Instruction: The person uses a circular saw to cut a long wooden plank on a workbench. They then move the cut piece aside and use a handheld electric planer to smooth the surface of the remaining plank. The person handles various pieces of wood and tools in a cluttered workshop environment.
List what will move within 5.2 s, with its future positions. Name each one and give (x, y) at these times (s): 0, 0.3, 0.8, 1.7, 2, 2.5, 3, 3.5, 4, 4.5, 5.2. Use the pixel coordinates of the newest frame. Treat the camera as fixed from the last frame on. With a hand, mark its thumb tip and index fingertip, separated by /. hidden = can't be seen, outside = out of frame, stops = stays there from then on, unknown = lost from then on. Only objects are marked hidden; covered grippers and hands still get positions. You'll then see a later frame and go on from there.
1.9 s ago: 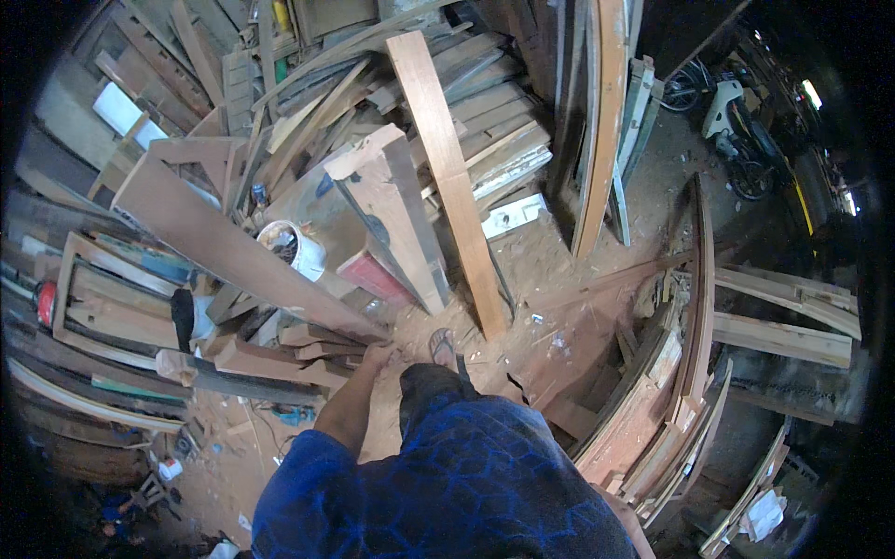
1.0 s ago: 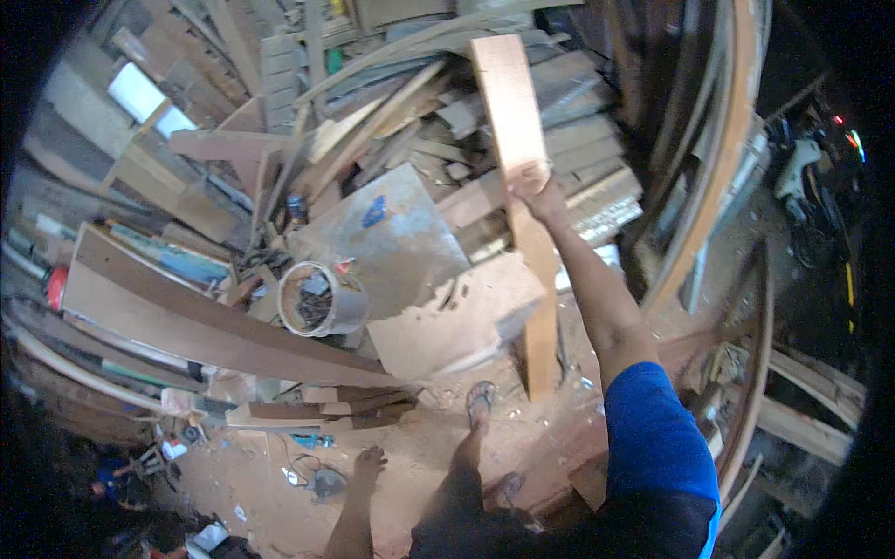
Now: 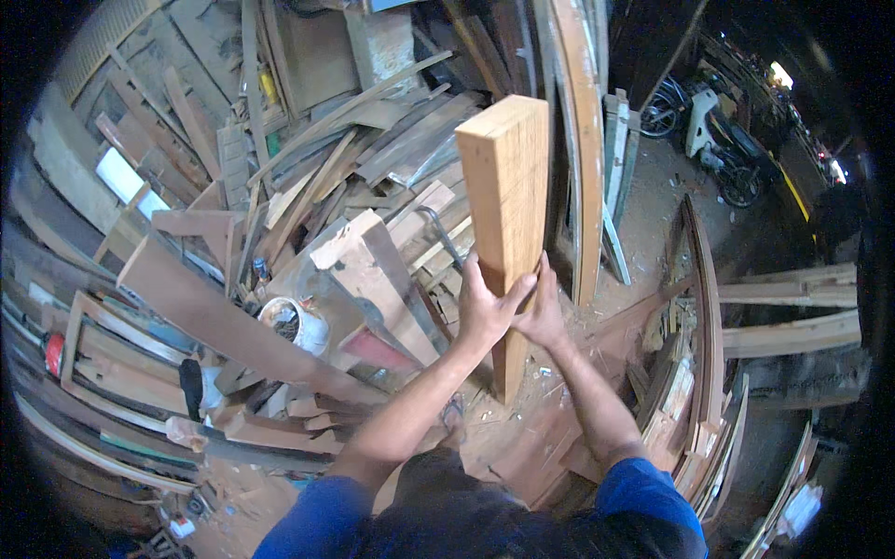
long light wooden plank: (512, 238) (527, 298) (550, 356) outside outside outside outside outside outside (548, 542) (548, 512)
left hand: (514, 279)/(478, 256) (514, 324)/(527, 297) (553, 409)/(580, 371) (467, 517)/(464, 522) (475, 522)/(475, 531) (479, 518)/(489, 529) outside outside outside outside outside/(556, 548)
right hand: (495, 316)/(544, 251) (540, 395)/(586, 365) (615, 552)/(640, 521) outside outside outside outside unknown

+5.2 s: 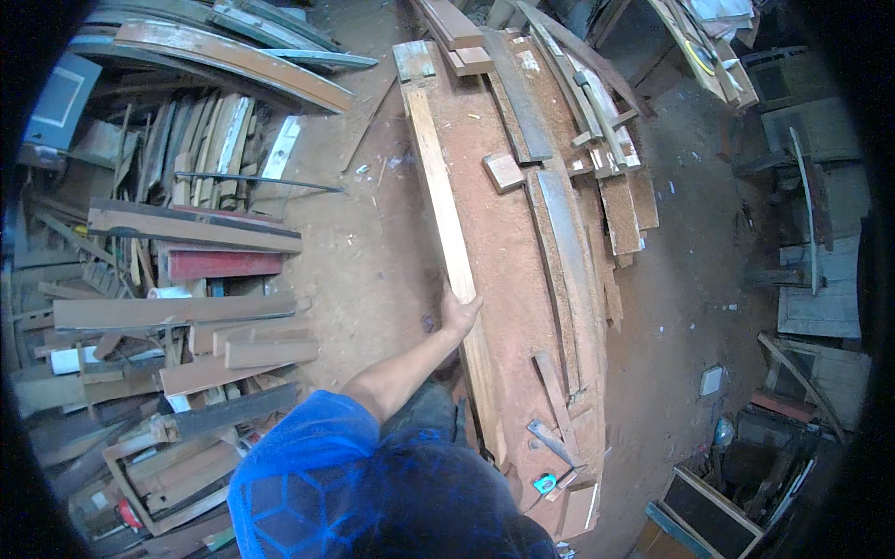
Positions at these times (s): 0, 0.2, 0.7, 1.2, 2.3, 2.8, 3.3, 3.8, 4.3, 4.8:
long light wooden plank: (456, 259) (446, 248) (454, 266) (480, 349) (488, 345) (485, 362) (490, 344) (490, 375) stops
left hand: (481, 296)/(449, 273) (466, 257)/(443, 236) (479, 279)/(442, 256) (437, 406)/(421, 389) (520, 456)/(489, 420) (515, 477)/(492, 448) (502, 440)/(487, 415) (369, 513)/(366, 510) (357, 525)/(358, 522) (342, 517)/(344, 512)
right hand: (492, 461)/(511, 448) (491, 449)/(509, 437) (499, 483)/(516, 472) (499, 475)/(523, 460) (505, 492)/(526, 486) (505, 511)/(526, 500) (503, 484)/(524, 477) (506, 484)/(532, 475) (514, 478)/(539, 470) (380, 484)/(386, 476)

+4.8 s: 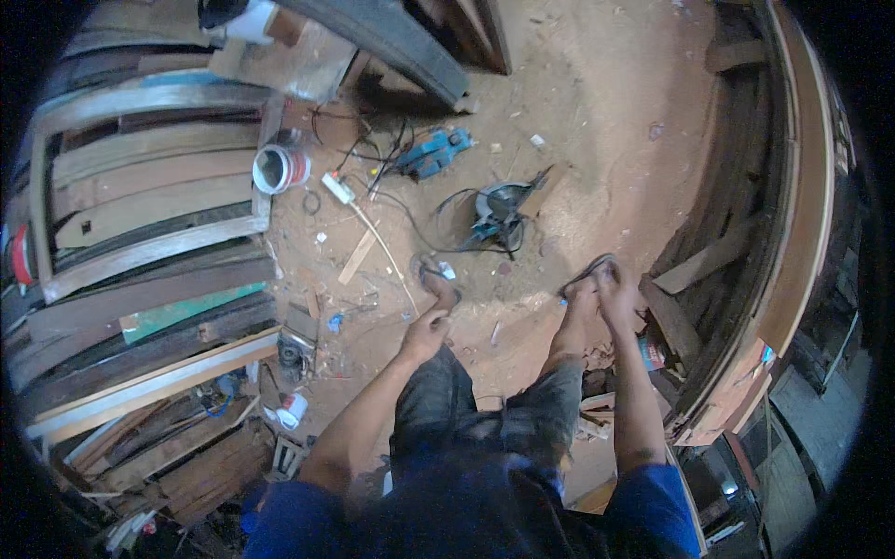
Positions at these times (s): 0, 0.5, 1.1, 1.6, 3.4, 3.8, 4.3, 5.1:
teal circular saw: (503, 214) (503, 214) (574, 221) (576, 265) (744, 418) (739, 403) (740, 390) (738, 401)
left hand: (452, 321)/(448, 313) (443, 241)/(450, 246) (323, 315)/(324, 314) (411, 288)/(413, 281) (769, 380)/(760, 362) (762, 370)/(754, 349) (753, 354)/(743, 335) (752, 364)/(740, 342)
right hand: (603, 271)/(614, 261) (489, 230)/(494, 224) (489, 241)/(496, 227) (573, 278)/(585, 266) (766, 460)/(767, 449) (764, 440)/(762, 430) (765, 424)/(763, 417) (762, 429)/(758, 423)

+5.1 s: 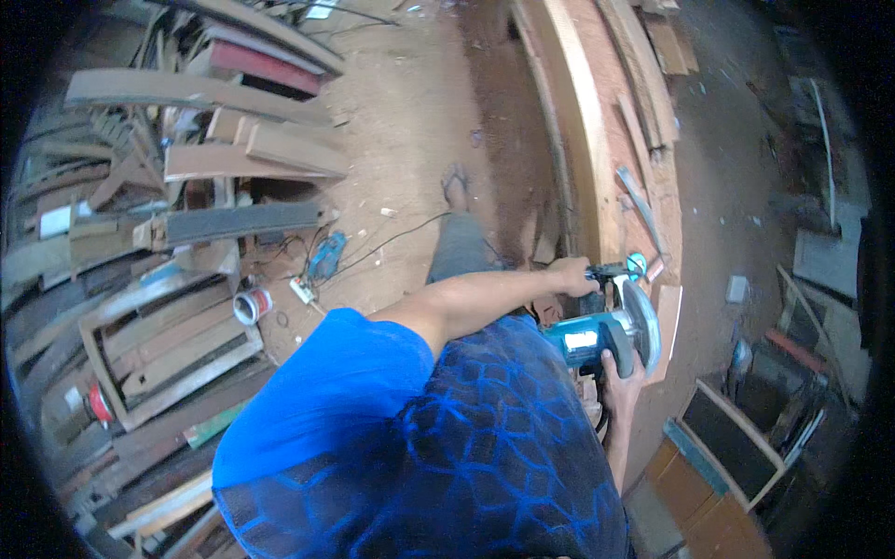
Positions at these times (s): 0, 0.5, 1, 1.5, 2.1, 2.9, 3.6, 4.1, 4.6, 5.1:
long light wooden plank: (587, 119) (580, 112) (582, 112) (599, 69) (652, 30) (711, 38) (696, 64) (579, 95) (568, 94) (569, 94)
teal circular saw: (608, 328) (642, 374) (651, 361) (674, 372) (678, 346) (677, 343) (676, 341) (715, 368) (723, 350) (694, 326)
left hand: (598, 288)/(581, 274) (597, 262)/(578, 240) (588, 247)/(603, 228) (620, 220)/(642, 214) (733, 81)/(802, 114) (790, 96)/(829, 116) (750, 98)/(807, 124) (581, 238)/(597, 230) (571, 237)/(587, 234) (578, 237)/(587, 233)
right hand: (608, 353)/(618, 345) (628, 398)/(631, 392) (636, 384)/(640, 376) (646, 378)/(647, 372) (652, 339)/(656, 329) (655, 341)/(656, 337) (654, 338)/(655, 329) (713, 369)/(717, 349) (708, 355)/(723, 339) (688, 338)/(695, 328)

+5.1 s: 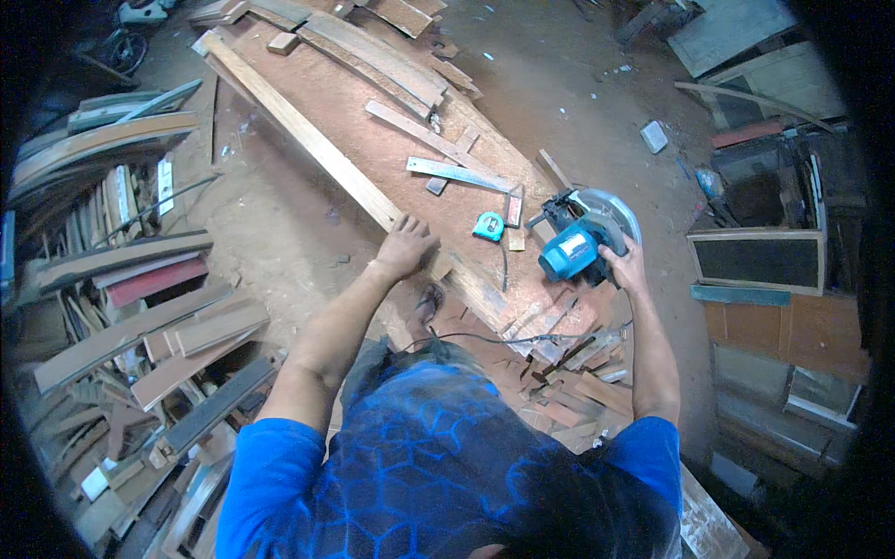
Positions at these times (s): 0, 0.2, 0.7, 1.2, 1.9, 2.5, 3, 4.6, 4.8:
long light wooden plank: (324, 151) (324, 152) (324, 150) (293, 130) (256, 196) (180, 149) (239, 89) (301, 179) (309, 171)
left hand: (426, 250)/(433, 239) (426, 249)/(433, 239) (429, 252)/(438, 231) (388, 270)/(384, 265) (219, 290)/(264, 262) (116, 300)/(112, 261) (122, 240)/(145, 206) (372, 265)/(379, 261) (401, 265)/(398, 258)
right hand: (602, 249)/(606, 233) (598, 258)/(601, 243) (599, 252)/(609, 237) (409, 257)/(421, 215) (332, 306)/(307, 257) (162, 275)/(158, 205) (235, 169)/(208, 151) (404, 298)/(401, 247) (429, 288)/(428, 249)

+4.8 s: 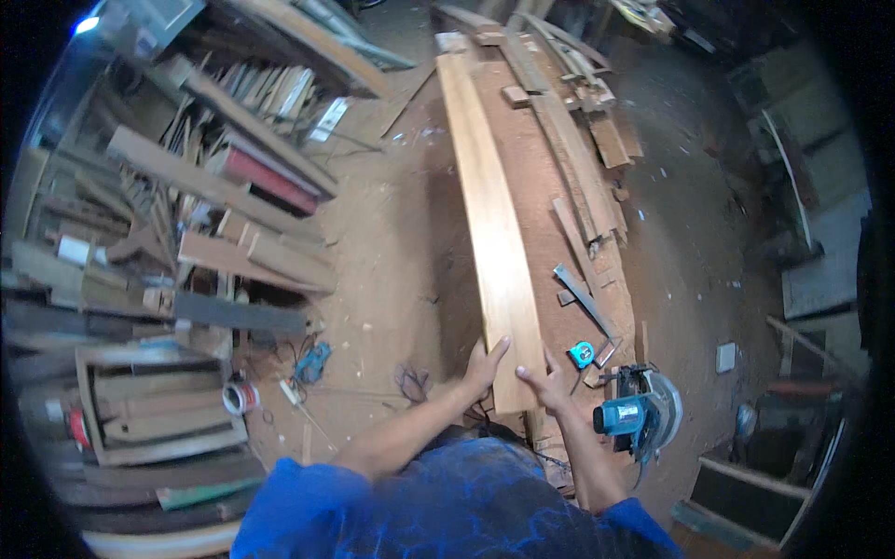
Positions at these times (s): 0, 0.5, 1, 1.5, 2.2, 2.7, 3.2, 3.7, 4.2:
long light wooden plank: (492, 217) (504, 198) (496, 213) (485, 210) stops
blue electric planer: (310, 363) (310, 363) (310, 363) (310, 363) (314, 363) (315, 372) (474, 354) (567, 396) (534, 386)
left hand: (506, 337)/(502, 330) (479, 334)/(481, 333) (343, 446)/(346, 445) (324, 408)/(323, 406) (310, 369)/(304, 362) (307, 391)/(305, 379) (363, 408)/(357, 390) (271, 378)/(271, 381) (272, 356)/(286, 362)
right hand: (518, 368)/(532, 339) (545, 311)/(544, 303) (512, 352)/(544, 312) (511, 376)/(532, 360) (371, 434)/(381, 426) (302, 396)/(311, 379) (486, 348)/(491, 347) (580, 394)/(573, 395) (542, 397)/(537, 401)

